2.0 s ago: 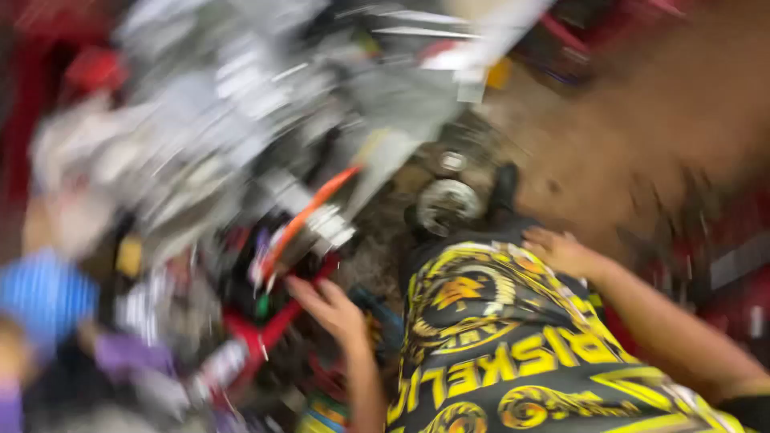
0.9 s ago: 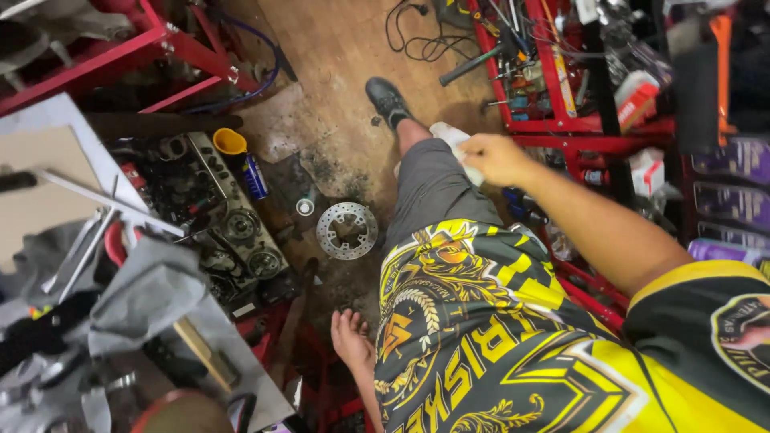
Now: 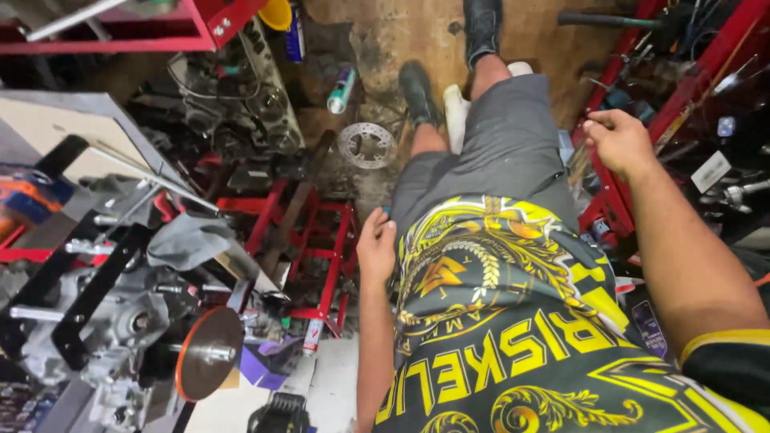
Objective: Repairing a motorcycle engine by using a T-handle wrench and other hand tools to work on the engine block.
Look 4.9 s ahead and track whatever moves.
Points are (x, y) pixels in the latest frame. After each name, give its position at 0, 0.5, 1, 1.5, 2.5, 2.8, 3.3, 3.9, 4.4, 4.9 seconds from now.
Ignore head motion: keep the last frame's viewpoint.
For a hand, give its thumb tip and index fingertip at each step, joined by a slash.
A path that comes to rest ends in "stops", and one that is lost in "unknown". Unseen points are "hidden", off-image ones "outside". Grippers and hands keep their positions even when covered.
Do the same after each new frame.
white and teal spray can: (342, 90) (342, 90) (342, 90) (342, 90) (345, 89) (334, 85) outside outside stops
left hand: (391, 224)/(380, 210) (384, 232)/(375, 219) (319, 208)/(314, 199) (345, 207)/(339, 197) (352, 111)/(327, 100) (335, 87)/(318, 87) (298, 6)/outside (344, 133)/(349, 123) (308, 162)/(297, 141) (322, 97)/(308, 74)
right hand: (586, 123)/(586, 118) (579, 140)/(580, 132) (432, 98)/(441, 79) (272, 60)/(273, 37) (527, 213)/(537, 206) unknown

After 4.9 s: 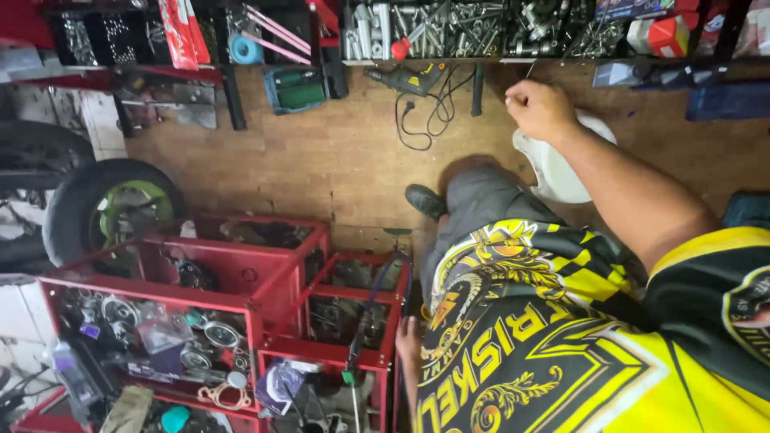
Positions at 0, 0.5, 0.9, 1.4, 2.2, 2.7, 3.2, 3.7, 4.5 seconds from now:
thin metal pin: hidden hidden hidden hidden hidden hidden hidden (470, 59) (369, 195)
left hand: (413, 313)/(409, 312) (355, 288)/(346, 289) (385, 256)/(374, 259) (398, 255)/(389, 260) (409, 259)/(400, 265) (412, 255)/(401, 260) (418, 263)/(409, 269) (419, 259)/(409, 264) (364, 193)/(359, 189)
right hand: (511, 99)/(508, 92) (497, 39)/(482, 31) (476, 45)/(471, 39) (477, 45)/(474, 40) (465, 58)/(470, 58) (466, 52)/(461, 51) (471, 62)/(472, 60) (474, 61)/(481, 61) (377, 190)/(376, 186)

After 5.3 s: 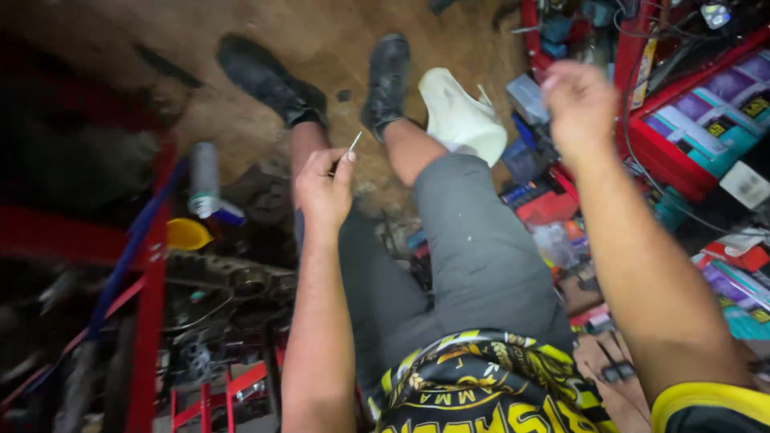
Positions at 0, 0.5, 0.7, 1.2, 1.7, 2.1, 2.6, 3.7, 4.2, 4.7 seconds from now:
thin metal pin: (354, 144) (387, 152) (388, 148) (383, 139) (387, 142) (386, 141) (387, 137) (413, 274) outside hidden
slotted metal bar tool with rod and orange knob: hidden hidden hidden hidden hidden hidden hidden (494, 287) outside hidden
left hand: (349, 157)/(350, 158) (382, 159)/(380, 158) (384, 155)/(383, 156) (379, 147)/(380, 150) (380, 149)/(381, 153) (381, 146)/(381, 152) (382, 143)/(381, 149) (410, 301)/(417, 289) outside outside

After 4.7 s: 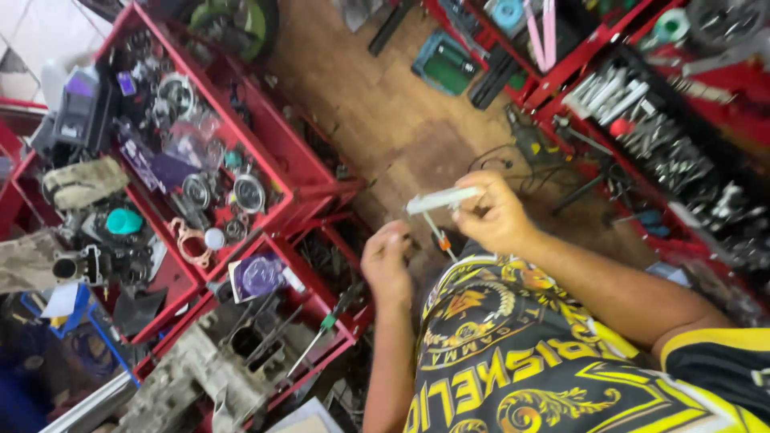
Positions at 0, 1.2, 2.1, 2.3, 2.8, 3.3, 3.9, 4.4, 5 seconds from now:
slotted metal bar tool with rod and orange knob: (442, 200) (439, 234) outside outside outside (428, 339) hidden hidden (419, 302)
left hand: (398, 235)/(400, 235) (426, 245)/(430, 241) outside outside outside (418, 342)/(426, 342) unknown
right hand: (455, 214)/(462, 182) (484, 166)/(476, 163) outside/(398, 422) outside (450, 292)/(452, 285) (472, 140)/(476, 136) (493, 71)/(495, 72) (500, 80)/(500, 80) (449, 148)/(448, 143)

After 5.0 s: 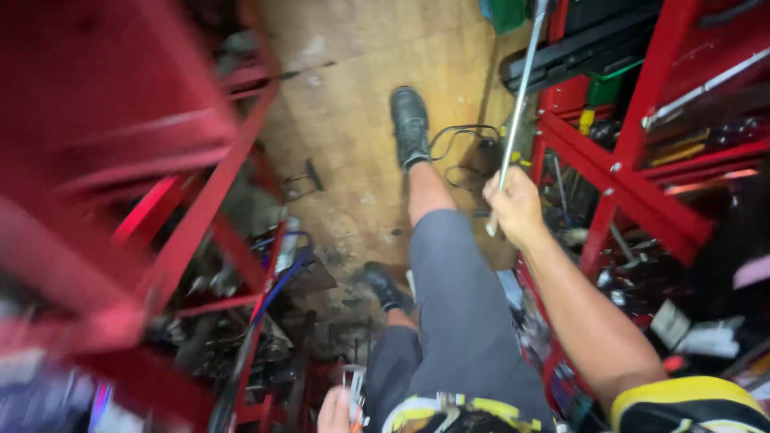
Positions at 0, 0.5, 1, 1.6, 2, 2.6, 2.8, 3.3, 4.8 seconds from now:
slotted metal bar tool with rod and orange knob: (355, 391) outside outside outside outside outside outside outside outside
chrome T-handle socket wrench: (517, 114) (411, 415) outside outside outside outside outside outside outside
left hand: (351, 391)/(364, 404) outside outside outside outside outside outside outside outside
right hand: (487, 192)/(492, 189) outside outside outside outside outside outside outside outside

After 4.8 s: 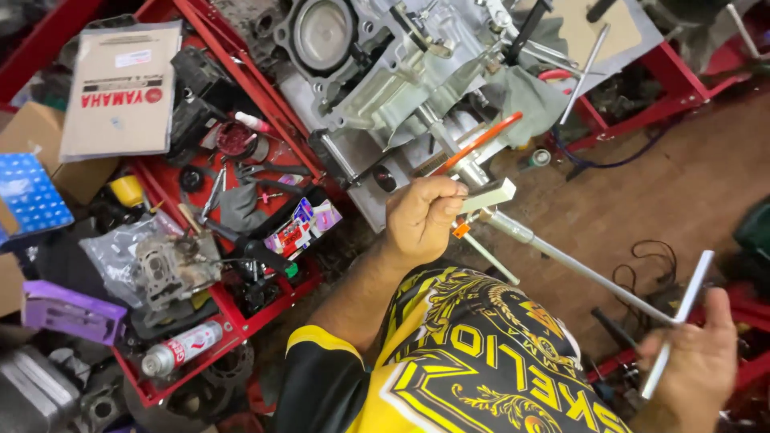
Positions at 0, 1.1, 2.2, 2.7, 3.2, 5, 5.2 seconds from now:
slotted metal bar tool with rod and orange knob: (485, 197) (589, 231) (577, 254) (544, 242) (530, 230) (562, 231) (549, 227)
chrome T-handle socket wrench: (585, 269) (648, 287) (622, 307) (667, 323) (699, 344) (743, 331) (751, 309)
left hand: (454, 197)/(456, 188) (514, 183)/(513, 187) (590, 281)/(593, 256) (569, 268)/(568, 257) (558, 251)/(556, 247) (586, 254)/(587, 248) (571, 236)/(570, 237)
right hand: (671, 327)/(680, 298) (725, 319)/(689, 331) (719, 352)/(693, 317) outside outside outside outside

